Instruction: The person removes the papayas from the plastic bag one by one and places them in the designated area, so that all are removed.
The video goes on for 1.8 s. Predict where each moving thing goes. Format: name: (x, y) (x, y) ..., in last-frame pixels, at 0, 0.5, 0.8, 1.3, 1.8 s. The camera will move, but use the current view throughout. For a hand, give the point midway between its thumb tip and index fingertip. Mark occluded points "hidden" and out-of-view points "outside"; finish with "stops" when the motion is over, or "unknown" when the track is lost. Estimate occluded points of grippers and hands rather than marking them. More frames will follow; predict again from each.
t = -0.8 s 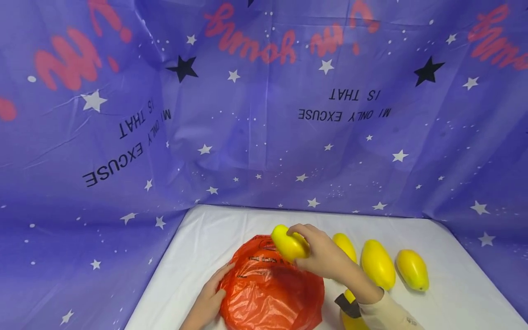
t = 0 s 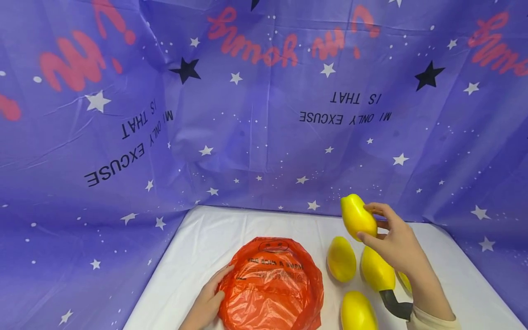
yellow papaya: (358, 217) (392, 231) (404, 237) (424, 254) (432, 284)
right hand: (361, 222) (397, 232) (408, 239) (429, 259) (435, 290)

